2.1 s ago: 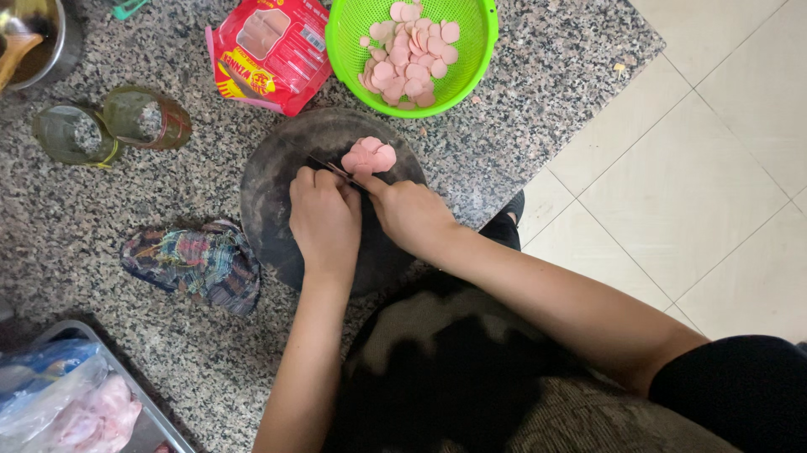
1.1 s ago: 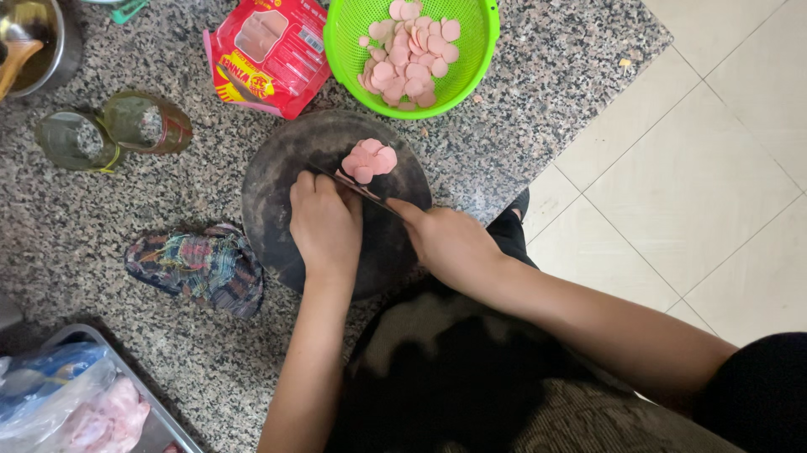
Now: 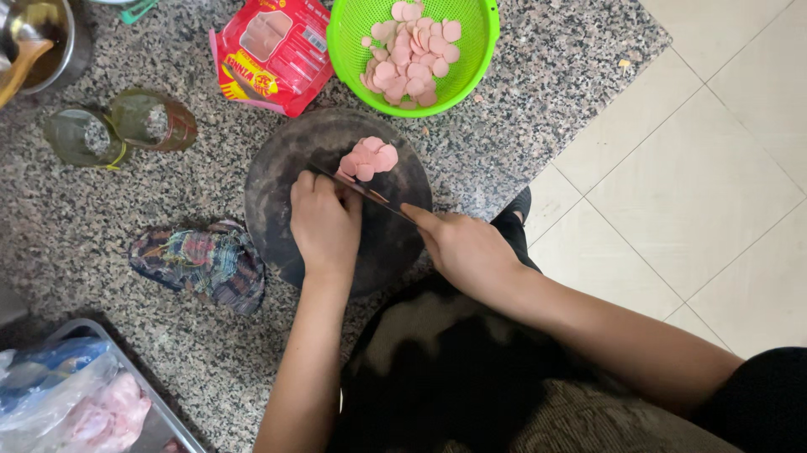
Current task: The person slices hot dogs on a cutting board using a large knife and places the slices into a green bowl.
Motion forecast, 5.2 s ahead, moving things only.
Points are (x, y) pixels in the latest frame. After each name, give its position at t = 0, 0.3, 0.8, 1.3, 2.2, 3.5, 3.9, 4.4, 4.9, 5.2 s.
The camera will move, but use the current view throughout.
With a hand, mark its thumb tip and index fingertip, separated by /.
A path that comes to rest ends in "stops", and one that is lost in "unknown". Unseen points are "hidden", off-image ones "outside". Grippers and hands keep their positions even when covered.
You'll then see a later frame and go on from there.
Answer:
cleaver with wooden handle: (398, 214) (395, 210) (358, 187) (385, 199) (350, 185) (411, 201) (449, 173) (480, 177) (457, 186) (443, 189)
left hand: (347, 188)/(338, 195) (347, 190)/(339, 196) (348, 192)/(340, 195) (348, 190)/(340, 194) (348, 191)/(340, 193) (382, 180)/(369, 178) (335, 174)/(322, 176) (356, 169)/(342, 166) stops
right hand: (422, 233)/(408, 204) (420, 230)/(405, 204) (380, 204)/(368, 182) (407, 218)/(392, 191) (375, 201)/(361, 178) (439, 231)/(418, 192) (470, 202)/(466, 178) (503, 195)/(500, 202) (474, 193)/(475, 206) (457, 197)/(460, 210)

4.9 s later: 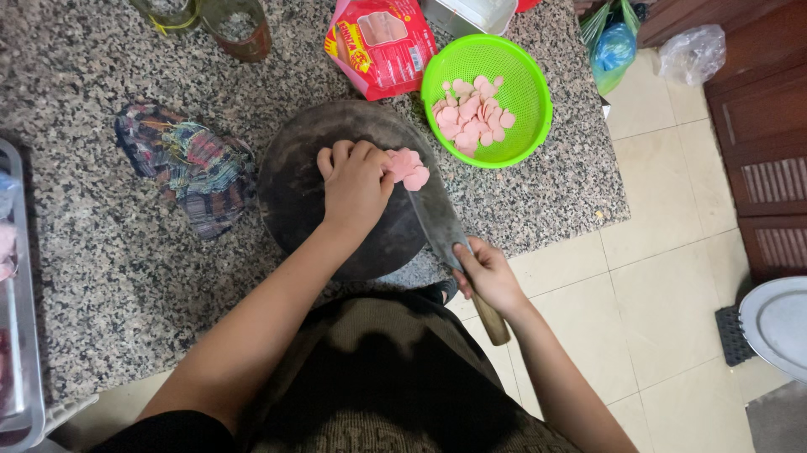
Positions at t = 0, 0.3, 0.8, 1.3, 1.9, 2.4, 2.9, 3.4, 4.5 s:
cleaver with wooden handle: (446, 235) (437, 232) (498, 197) (503, 202) (503, 210) (404, 191) (368, 200) (378, 221) (374, 220)
piece of hot dog: hidden hidden (362, 171) (362, 171) (353, 176) (345, 180) (346, 173) hidden hidden
pile of hot dog slices: (406, 169) (409, 166) (495, 112) (494, 111) hidden hidden hidden hidden hidden
left hand: (391, 176)/(388, 166) (398, 174)/(391, 165) (485, 164)/(493, 120) (504, 160)/(506, 116) (397, 148)/(393, 118) (344, 196)/(341, 172) (345, 175)/(342, 173) (337, 179)/(335, 182) (336, 184)/(336, 184)
right hand: (457, 247)/(451, 259) (445, 243)/(441, 254) (498, 212)/(492, 208) (506, 215)/(501, 209) (493, 232)/(498, 234) (406, 217)/(405, 182) (377, 238)/(376, 207) (388, 257)/(387, 221) (386, 251)/(382, 220)

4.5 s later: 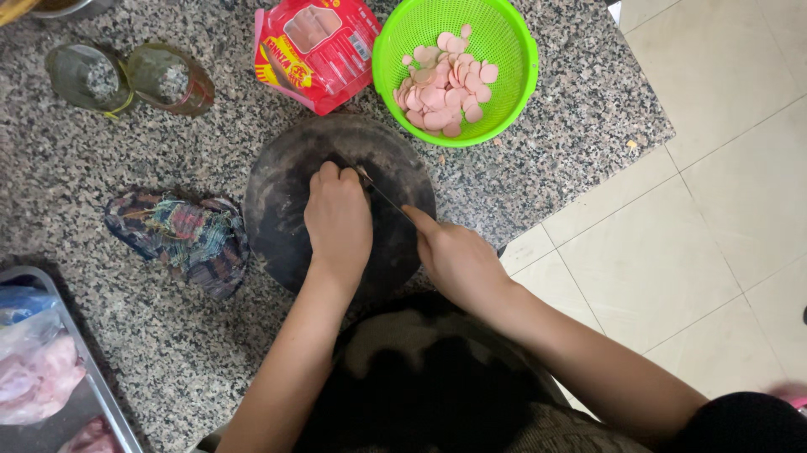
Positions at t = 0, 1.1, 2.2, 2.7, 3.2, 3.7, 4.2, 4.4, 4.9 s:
cleaver with wooden handle: (401, 211) (409, 221) (415, 225) (391, 201) (393, 197) (413, 221) (381, 190) (394, 204) (410, 216)
right hand: (423, 239)/(410, 208) (435, 254)/(423, 219) (442, 257)/(430, 225) (413, 225)/(400, 197) (414, 223)/(403, 195) (439, 251)/(425, 219) (398, 213)/(385, 185) (418, 235)/(405, 203) (435, 243)/(420, 214)

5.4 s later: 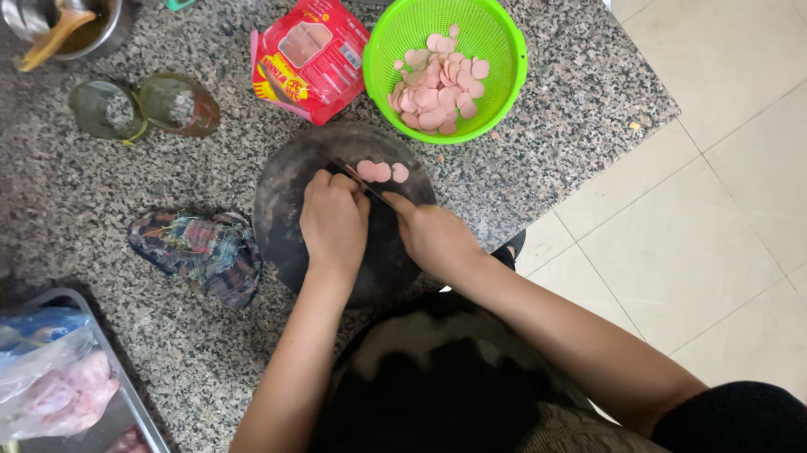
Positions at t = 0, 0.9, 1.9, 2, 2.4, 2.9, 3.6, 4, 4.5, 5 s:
cleaver with wooden handle: (378, 196) (403, 208) (463, 192) (459, 192) (459, 206) (465, 192) (445, 197) (428, 204) (471, 155) (488, 164)
piece of hot dog: hidden hidden (329, 175) hidden hidden hidden hidden hidden (312, 178) (312, 178)
small batch of hot dog slices: (381, 171) (385, 170) (379, 144) (379, 144) (376, 146) (376, 145) (376, 148) (373, 154) (434, 66) hidden
left hand: (358, 194)/(355, 190) (372, 206)/(374, 184) (330, 184)/(319, 153) (351, 174)/(339, 143) (366, 161)/(363, 137) (366, 174)/(354, 162) (377, 165)/(357, 138) (373, 167)/(360, 143) (423, 114)/(464, 73) (389, 94)/(395, 34)
right hand: (401, 219)/(388, 192) (426, 244)/(409, 204) (481, 221)/(476, 200) (477, 222)/(471, 200) (476, 229)/(475, 211) (482, 212)/(489, 223) (456, 218)/(456, 225) (439, 220)/(442, 229) (473, 168)/(472, 177) (490, 185)/(490, 197)

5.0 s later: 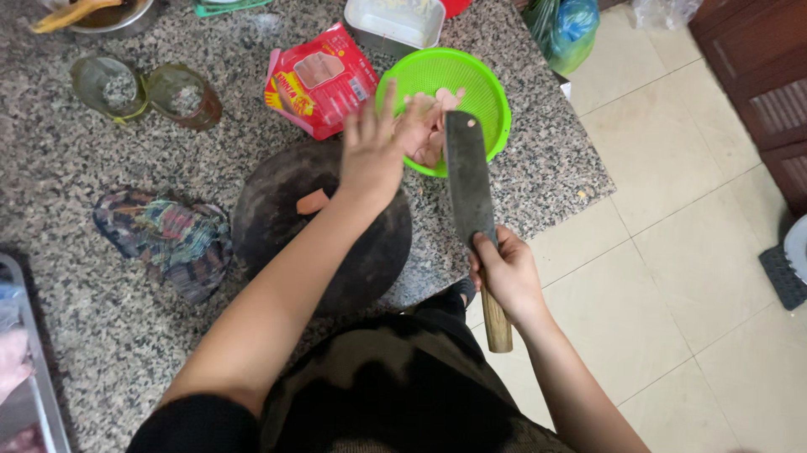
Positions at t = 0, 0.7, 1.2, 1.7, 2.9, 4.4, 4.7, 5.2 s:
cleaver with wooden handle: (475, 216) (366, 230) (353, 252) (363, 265) (338, 230) (346, 239) (358, 255) (356, 259)
piece of hot dog: (313, 201) (321, 209) hidden hidden hidden (321, 217) hidden hidden
left hand: (397, 143)/(413, 97) (321, 219)/(321, 204) (320, 219)/(322, 216) (321, 215)/(320, 221) (321, 223)/(319, 221) (319, 216)/(319, 220) (318, 215)/(314, 226) (323, 219)/(315, 226)
right hand: (475, 235)/(473, 245) (368, 246)/(363, 218) (374, 282)/(369, 247) (383, 297)/(377, 262) (356, 256)/(350, 229) (362, 266)/(355, 240) (378, 285)/(371, 255) (375, 287)/(368, 256)

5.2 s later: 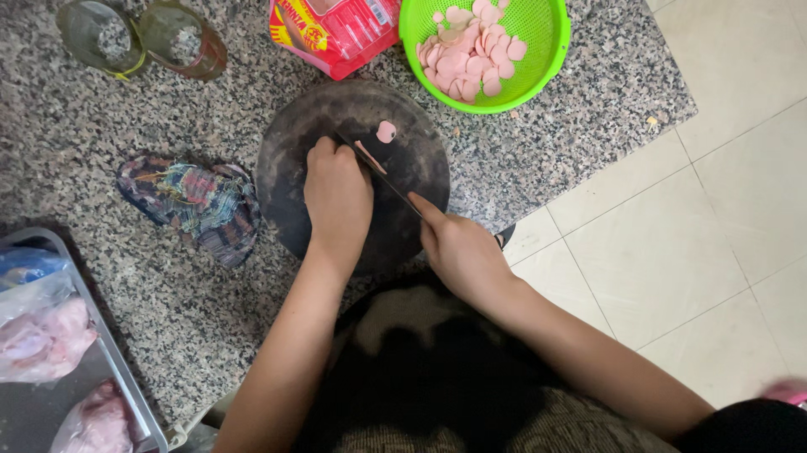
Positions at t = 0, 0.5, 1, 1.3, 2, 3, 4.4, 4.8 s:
cleaver with wooden handle: (403, 198) (375, 168) (409, 202) (398, 192) (402, 194) (370, 162) (388, 171) (407, 200)
right hand: (426, 227)/(416, 194) (397, 194)/(388, 166) (433, 234)/(423, 201) (422, 220)/(411, 189) (424, 224)/(414, 191) (393, 191)/(385, 161) (409, 201)/(398, 174) (429, 229)/(419, 193)

